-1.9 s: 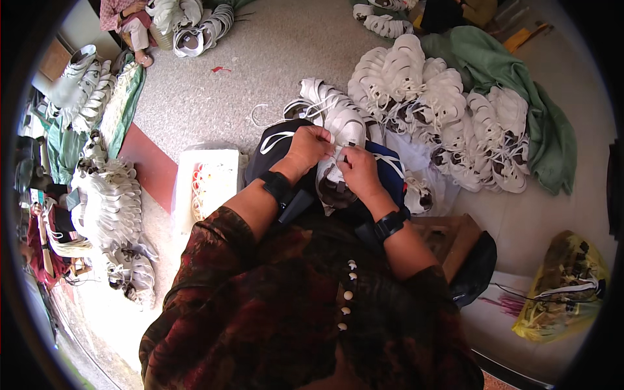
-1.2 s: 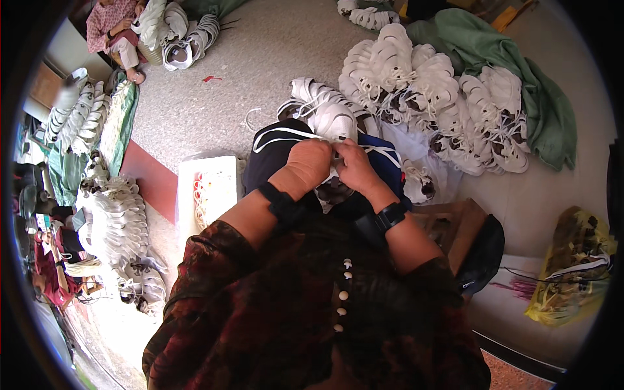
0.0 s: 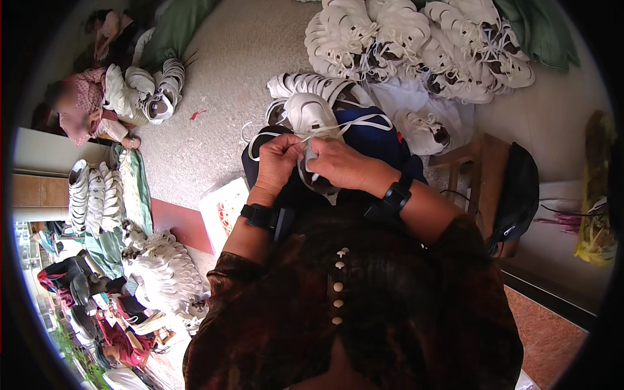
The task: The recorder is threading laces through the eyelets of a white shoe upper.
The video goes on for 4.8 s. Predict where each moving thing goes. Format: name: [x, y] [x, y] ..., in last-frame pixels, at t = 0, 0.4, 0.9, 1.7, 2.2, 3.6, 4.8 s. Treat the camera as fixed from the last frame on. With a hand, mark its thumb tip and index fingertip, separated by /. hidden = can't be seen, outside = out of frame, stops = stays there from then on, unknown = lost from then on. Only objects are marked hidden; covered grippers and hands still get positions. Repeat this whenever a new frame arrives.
left hand: [302, 143]/[303, 146] [309, 150]/[305, 151] [302, 146]/[296, 150] [312, 146]/[312, 144] [312, 145]/[312, 144] [317, 134]/[318, 132] [301, 138]/[299, 134]
right hand: [321, 171]/[318, 167] [335, 155]/[335, 157] [343, 143]/[344, 144] [325, 142]/[323, 144] [324, 140]/[324, 141] [336, 142]/[337, 147] [336, 145]/[334, 138]

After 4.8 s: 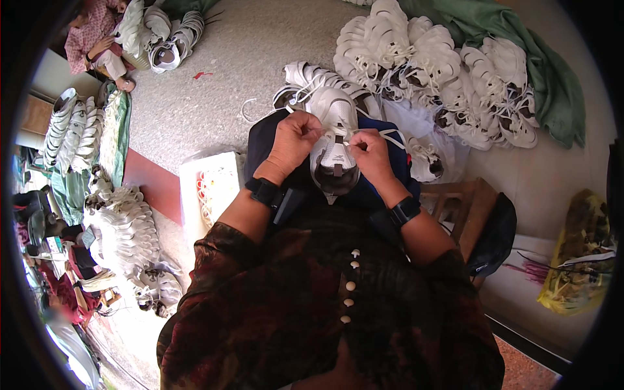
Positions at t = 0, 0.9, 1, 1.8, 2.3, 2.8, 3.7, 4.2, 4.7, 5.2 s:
left hand: [321, 131]/[320, 127] [314, 137]/[315, 136] [309, 133]/[310, 133] [244, 135]/[237, 127] [314, 129]/[309, 131] [317, 126]/[315, 126] [323, 129]/[325, 131] [329, 148]/[317, 120] [273, 151]/[267, 154] [321, 149]/[320, 136]
right hand: [350, 148]/[351, 142] [342, 135]/[349, 138] [343, 134]/[350, 137] [406, 139]/[408, 139] [355, 130]/[352, 134] [355, 128]/[356, 136] [354, 139]/[359, 134] [366, 148]/[369, 140] [423, 162]/[423, 153] [355, 148]/[358, 139]

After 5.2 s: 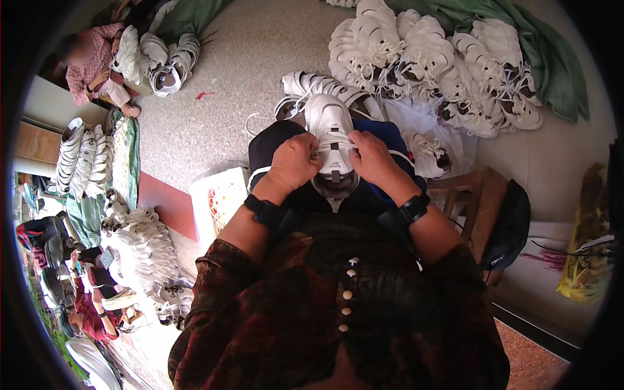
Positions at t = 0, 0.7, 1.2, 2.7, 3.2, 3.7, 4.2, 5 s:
left hand: [318, 156]/[316, 143] [318, 134]/[306, 140] [313, 135]/[314, 131] [317, 134]/[317, 132] [322, 151]/[316, 146] [284, 145]/[284, 143] [188, 192]/[188, 196] [307, 146]/[305, 147]
right hand: [352, 151]/[354, 142] [347, 131]/[351, 128] [345, 137]/[346, 136] [344, 133]/[343, 126] [352, 141]/[349, 137] [388, 142]/[387, 142] [499, 157]/[497, 155] [352, 136]/[362, 139]

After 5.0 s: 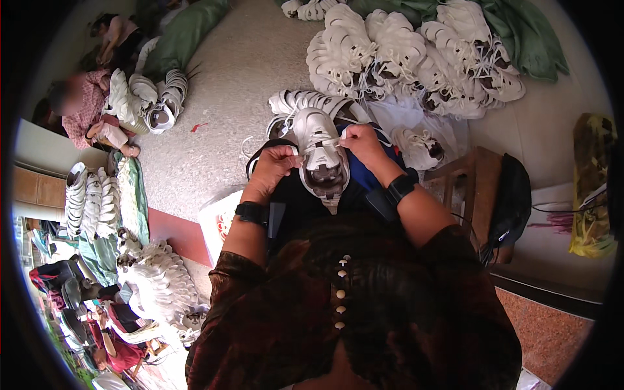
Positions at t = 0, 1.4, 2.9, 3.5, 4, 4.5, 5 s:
white shoelace: [321, 144] [336, 141] [317, 146] [326, 139] [324, 142] [329, 146] [322, 149]
left hand: [299, 158]/[297, 160] [333, 152]/[326, 150] [311, 148]/[307, 143] [317, 154]/[315, 151] [311, 157]/[304, 153] [290, 161]/[288, 160] [231, 189]/[232, 189]
right hand: [340, 143]/[350, 144] [344, 147]/[343, 145] [322, 161]/[320, 148] [326, 154]/[320, 151] [365, 122]/[365, 126] [386, 124]/[386, 133] [415, 154]/[417, 151]

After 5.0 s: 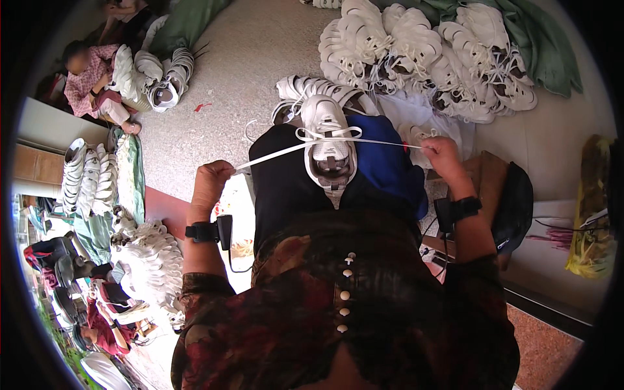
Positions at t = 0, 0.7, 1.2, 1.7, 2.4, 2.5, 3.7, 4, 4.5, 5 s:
white shoelace: [328, 137] [329, 135] [337, 130] [336, 128] [320, 138] [309, 140] [318, 140] [318, 138] [325, 137] [323, 134]
left hand: [230, 172]/[231, 173] [293, 150]/[295, 151] [337, 149]/[339, 151] [333, 144]/[334, 146] [276, 151]/[276, 153] [257, 130]/[260, 129] [316, 143]/[312, 144] [319, 150]/[315, 150] [311, 151]/[306, 140] [303, 147]/[299, 141]
right hand: [422, 151]/[424, 148] [370, 135]/[373, 137] [351, 138]/[354, 143] [343, 146]/[350, 148] [348, 138]/[354, 142] [331, 132]/[335, 135] [329, 147]/[328, 144] [328, 145]/[328, 144] [343, 181]/[343, 178] [362, 151]/[365, 134]

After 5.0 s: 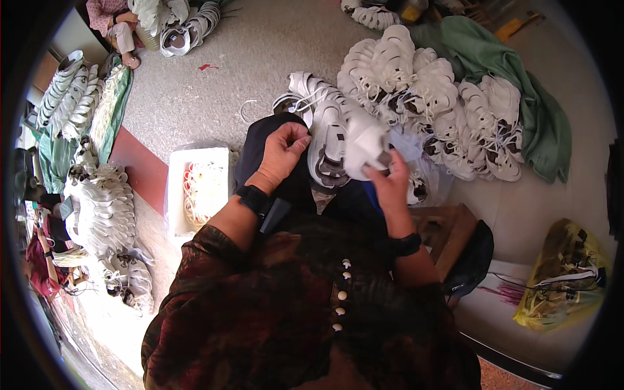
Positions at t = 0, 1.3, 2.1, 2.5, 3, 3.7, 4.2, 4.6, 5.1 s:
white shoe upper: [329, 156] [340, 146] hidden hidden hidden hidden hidden hidden hidden
white shoe upper: [366, 144] [310, 119] [334, 143] [333, 141] [333, 143] [331, 144] [328, 141] [336, 144] [346, 157]
left hand: [312, 145]/[310, 138] [294, 139]/[287, 124] [331, 178]/[331, 161] [329, 178]/[328, 162] [326, 177]/[326, 161] [324, 195]/[325, 178] [334, 142]/[330, 125] [328, 150]/[332, 136] [207, 192]/[204, 186]
right hand: [368, 169]/[377, 155] [324, 176]/[318, 165] [363, 207]/[363, 206] [337, 192]/[338, 193] [314, 200]/[316, 202] [356, 155]/[362, 151] [334, 159]/[351, 136] [339, 168]/[352, 142] [385, 155]/[390, 146]

